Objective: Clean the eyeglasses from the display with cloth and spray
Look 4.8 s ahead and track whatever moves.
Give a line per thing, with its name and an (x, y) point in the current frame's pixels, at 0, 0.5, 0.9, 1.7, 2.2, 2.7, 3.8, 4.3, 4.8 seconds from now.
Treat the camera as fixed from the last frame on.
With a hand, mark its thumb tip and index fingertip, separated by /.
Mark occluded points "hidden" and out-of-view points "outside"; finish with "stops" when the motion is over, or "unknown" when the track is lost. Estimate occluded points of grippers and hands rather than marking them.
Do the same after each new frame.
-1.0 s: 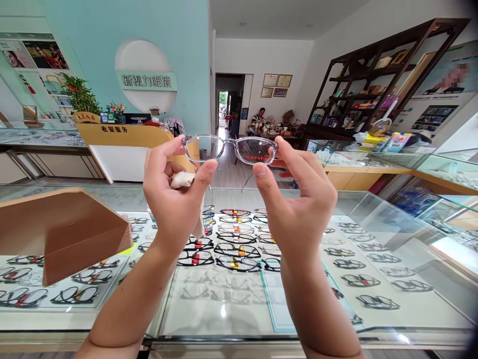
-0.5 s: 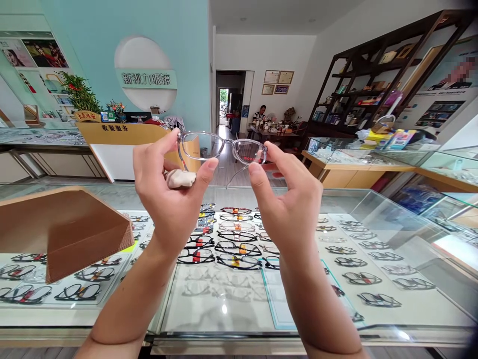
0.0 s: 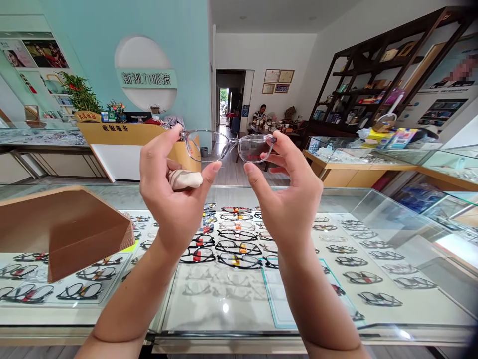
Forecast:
clear-framed eyeglasses: (231, 147) (232, 145) (230, 146) (227, 148) (226, 147) (228, 148) (232, 156) (232, 154) (237, 156)
white cleaning cloth: (185, 179) (187, 179) (190, 176) (189, 179) (188, 178) (193, 177) (192, 182) (195, 179) (199, 179)
left hand: (225, 173)/(185, 130) (222, 165)/(184, 127) (223, 166)/(186, 128) (229, 172)/(176, 132) (229, 171)/(176, 129) (226, 172)/(188, 131) (234, 182)/(177, 139) (232, 182)/(187, 134) (235, 184)/(195, 136)
right hand: (250, 167)/(269, 128) (251, 167)/(276, 125) (249, 169)/(285, 117) (243, 168)/(268, 125) (242, 169)/(282, 118) (244, 168)/(285, 122) (292, 161)/(279, 133) (297, 156)/(277, 147) (297, 153)/(276, 146)

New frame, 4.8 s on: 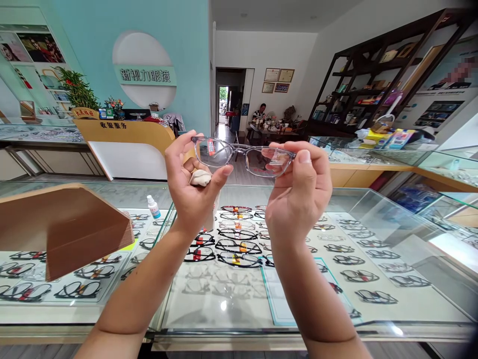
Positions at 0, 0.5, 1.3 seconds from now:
left hand: (238, 183)/(197, 134) (240, 178)/(200, 140) (236, 169)/(200, 142)
right hand: (301, 152)/(279, 145) (302, 152)/(292, 147) (285, 149)/(276, 147)

